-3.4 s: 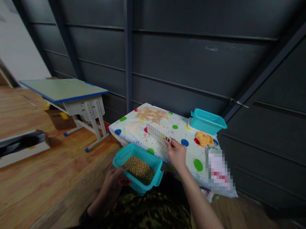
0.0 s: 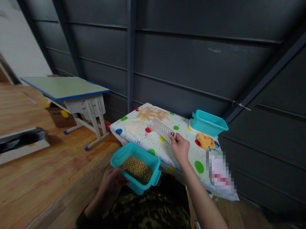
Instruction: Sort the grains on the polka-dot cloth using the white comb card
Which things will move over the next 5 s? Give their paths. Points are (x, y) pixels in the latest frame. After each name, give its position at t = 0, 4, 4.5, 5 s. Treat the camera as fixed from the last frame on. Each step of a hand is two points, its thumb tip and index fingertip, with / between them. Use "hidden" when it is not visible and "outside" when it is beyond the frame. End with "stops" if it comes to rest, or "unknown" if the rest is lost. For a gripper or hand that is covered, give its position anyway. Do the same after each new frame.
white comb card: (164, 130) (160, 140) (159, 141) (156, 143)
right hand: (169, 132)/(172, 142) (165, 142)/(166, 152) (164, 143)/(165, 153) (162, 145)/(165, 156)

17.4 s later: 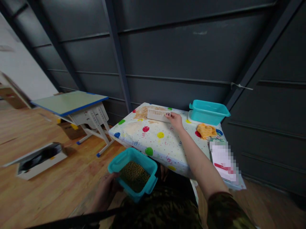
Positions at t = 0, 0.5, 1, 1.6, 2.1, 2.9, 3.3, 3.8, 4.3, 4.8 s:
white comb card: (159, 115) (156, 119) (156, 120) (154, 121) (153, 121) (153, 123) (153, 124) (153, 124) (154, 125) (154, 126)
right hand: (162, 114)/(169, 119) (159, 115)/(167, 121) (159, 118)/(163, 122) (157, 119)/(164, 124) (158, 120)/(162, 123) (158, 121)/(160, 122) (157, 122)/(159, 122) (158, 122)/(160, 122) (158, 123)/(162, 123) (157, 123)/(164, 124)

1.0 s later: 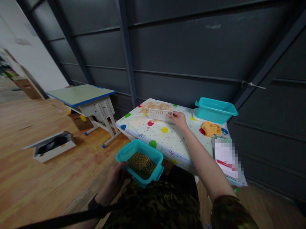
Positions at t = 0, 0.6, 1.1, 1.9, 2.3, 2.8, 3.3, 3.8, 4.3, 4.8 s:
white comb card: (161, 115) (159, 116) (158, 116) (158, 118) (158, 118) (158, 118) (159, 120) (159, 121) stops
right hand: (164, 113)/(168, 118) (162, 114)/(169, 120) (163, 115)/(166, 119) (163, 116)/(165, 118) (162, 117)/(164, 118) (163, 117)/(165, 117) (163, 118)/(167, 118) (163, 118)/(168, 119) (162, 119)/(169, 120) (163, 120)/(167, 121)

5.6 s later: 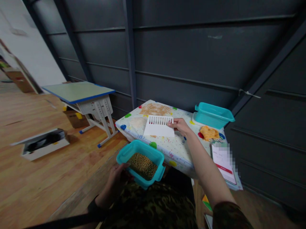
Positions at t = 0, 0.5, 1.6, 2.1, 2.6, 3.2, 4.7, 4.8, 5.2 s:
white comb card: (159, 127) (164, 127) (171, 127) (177, 142) (172, 143) (165, 143) (157, 142) (160, 140) (166, 138)
left hand: (129, 162)/(125, 170) (131, 162)/(124, 172) (133, 162)/(129, 170) (133, 161)/(129, 165) (132, 161)/(128, 166) (133, 161)/(129, 164) (130, 158)/(125, 161) stops
right hand: (163, 125)/(168, 124) (169, 127)/(174, 128) (177, 126)/(180, 129) (183, 144)/(183, 155) (178, 147)/(178, 157) (171, 146)/(171, 156) (165, 143)/(166, 155) (167, 142)/(169, 153) (173, 139)/(173, 149)

